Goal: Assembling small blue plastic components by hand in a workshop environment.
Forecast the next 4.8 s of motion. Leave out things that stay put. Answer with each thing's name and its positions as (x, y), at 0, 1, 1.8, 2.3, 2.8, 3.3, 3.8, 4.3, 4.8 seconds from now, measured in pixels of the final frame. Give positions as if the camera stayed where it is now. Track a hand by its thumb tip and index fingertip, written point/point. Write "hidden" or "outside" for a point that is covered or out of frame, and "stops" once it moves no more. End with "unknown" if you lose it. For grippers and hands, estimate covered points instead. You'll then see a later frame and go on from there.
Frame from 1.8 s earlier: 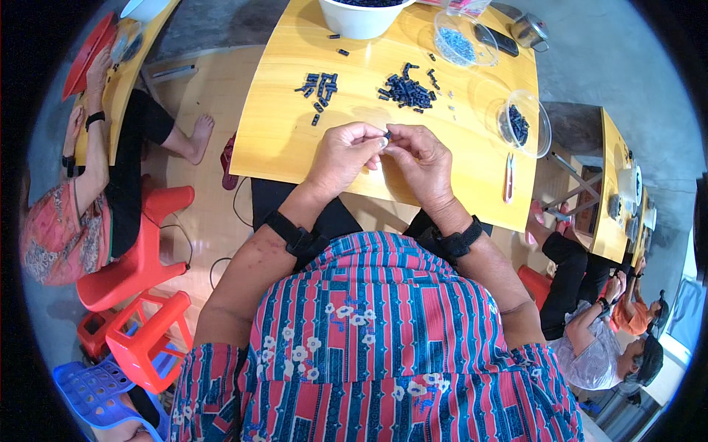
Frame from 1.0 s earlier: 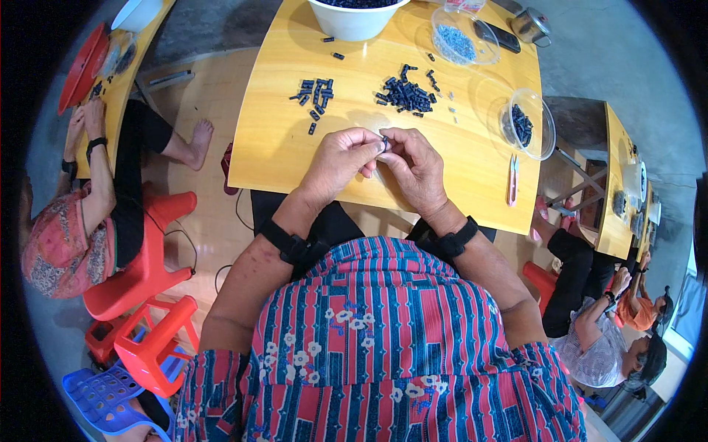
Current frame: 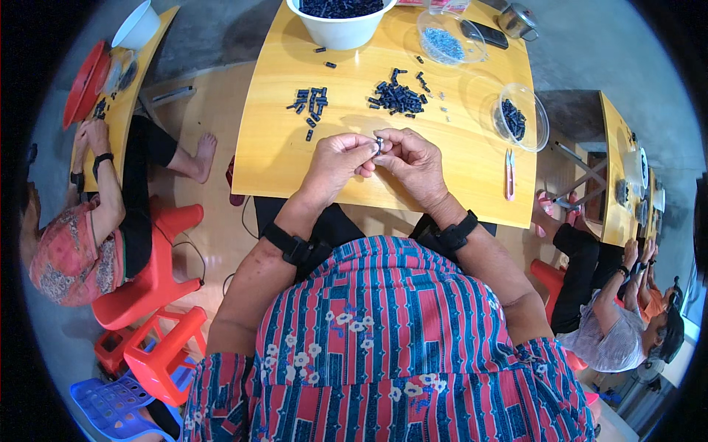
dark blue plastic component: (379, 144) (380, 147) (378, 152) (391, 144) (506, 108) hidden hidden hidden hidden
dark blue plastic component: hidden hidden hidden hidden hidden hidden (340, 120) (388, 147) (386, 152)
left hand: (375, 145)/(380, 148) (375, 151)/(380, 144) (387, 167)/(383, 143) (379, 162)/(375, 129) (390, 167)/(394, 149) (395, 183)/(388, 181) (394, 181)/(387, 180) (385, 155)/(380, 152) (377, 156)/(381, 152)
right hand: (376, 160)/(377, 135) (379, 156)/(380, 138) (380, 160)/(375, 141) (391, 154)/(391, 136) (510, 119)/(510, 101) (341, 113)/(330, 108) (349, 119)/(344, 113) (392, 152)/(393, 144) (391, 155)/(385, 150)

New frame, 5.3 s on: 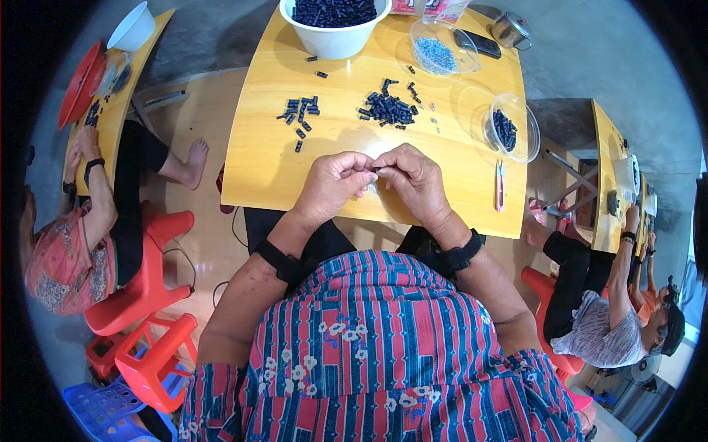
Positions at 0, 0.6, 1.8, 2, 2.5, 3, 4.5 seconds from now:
tiny light blue insert: (437, 130) (437, 131) (381, 164) hidden hidden hidden hidden
right hand: (381, 173)/(378, 166) (449, 136)/(446, 140) (390, 166)/(383, 161) (386, 164)/(379, 161) (385, 162)/(377, 161) (383, 164)/(378, 161) (409, 142)/(409, 139)

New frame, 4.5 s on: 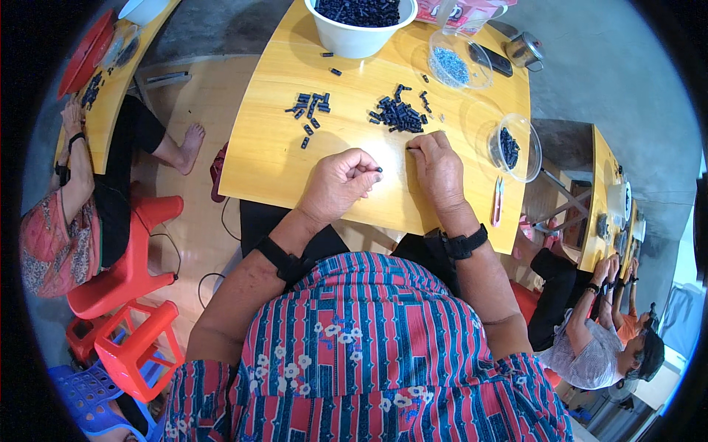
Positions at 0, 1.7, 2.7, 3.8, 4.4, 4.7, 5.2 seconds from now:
small dark cylindrical plug: (409, 148) (400, 175) (389, 173) hidden hidden hidden hidden
right hand: (414, 150)/(415, 147) (402, 177)/(402, 163) (393, 173)/(392, 162) (390, 168)/(385, 161) (383, 172)/(380, 158) stops

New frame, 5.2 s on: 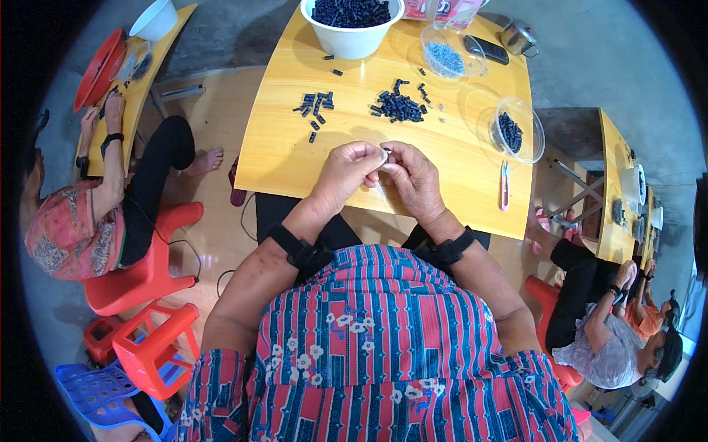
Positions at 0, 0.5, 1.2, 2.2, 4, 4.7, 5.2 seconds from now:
left hand: (384, 155)/(386, 161) (395, 173)/(394, 150) (388, 169)/(388, 143) (392, 180)/(396, 166) (397, 195)/(382, 193) (385, 163)/(384, 157) (382, 160)/(381, 159)
right hand: (386, 165)/(386, 145) (388, 168)/(385, 152) (393, 163)/(391, 147) (450, 127)/(450, 123) (369, 140)/(364, 137) (392, 165)/(393, 147) (391, 158)/(389, 151)

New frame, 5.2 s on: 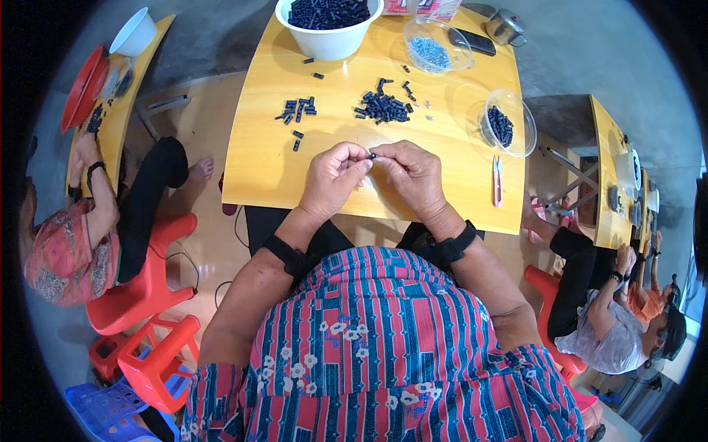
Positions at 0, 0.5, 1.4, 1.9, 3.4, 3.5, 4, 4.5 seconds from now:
dark blue plastic component: (372, 156) (372, 166) (374, 170) (374, 170) (383, 168) stops
left hand: (368, 163)/(367, 163) (370, 174)/(369, 171) (375, 178)/(369, 174) (373, 178)/(368, 174) (383, 177)/(374, 174) (382, 177)/(374, 174) (376, 173)/(371, 173) (376, 171)/(373, 168)
right hand: (377, 162)/(375, 154) (435, 129)/(432, 127) (432, 115)/(429, 114) (417, 121)/(418, 117) (395, 164)/(392, 155) (395, 166)/(391, 156) (386, 171)/(383, 166) (407, 140)/(408, 136)

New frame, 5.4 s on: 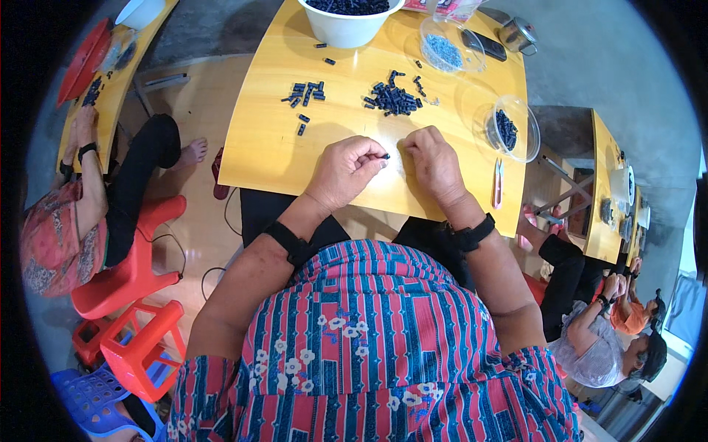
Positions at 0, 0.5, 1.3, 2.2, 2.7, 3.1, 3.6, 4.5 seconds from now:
dark blue plastic component: (385, 156) (387, 157) (388, 160) (413, 224) (419, 245) (417, 239) (414, 231) (417, 253)
left hand: (382, 163)/(380, 158) (384, 165)/(382, 160) (382, 167)/(379, 163) (407, 236)/(406, 234) (415, 255)/(415, 252) (411, 247)/(414, 242) (409, 237)/(411, 239) (427, 281)/(428, 233)
right hand: (408, 150)/(412, 147) (401, 157)/(401, 147) (400, 158)/(399, 146) (427, 222)/(416, 210) (430, 240)/(421, 230) (424, 245)/(421, 233) (407, 250)/(417, 228) (413, 260)/(422, 240)

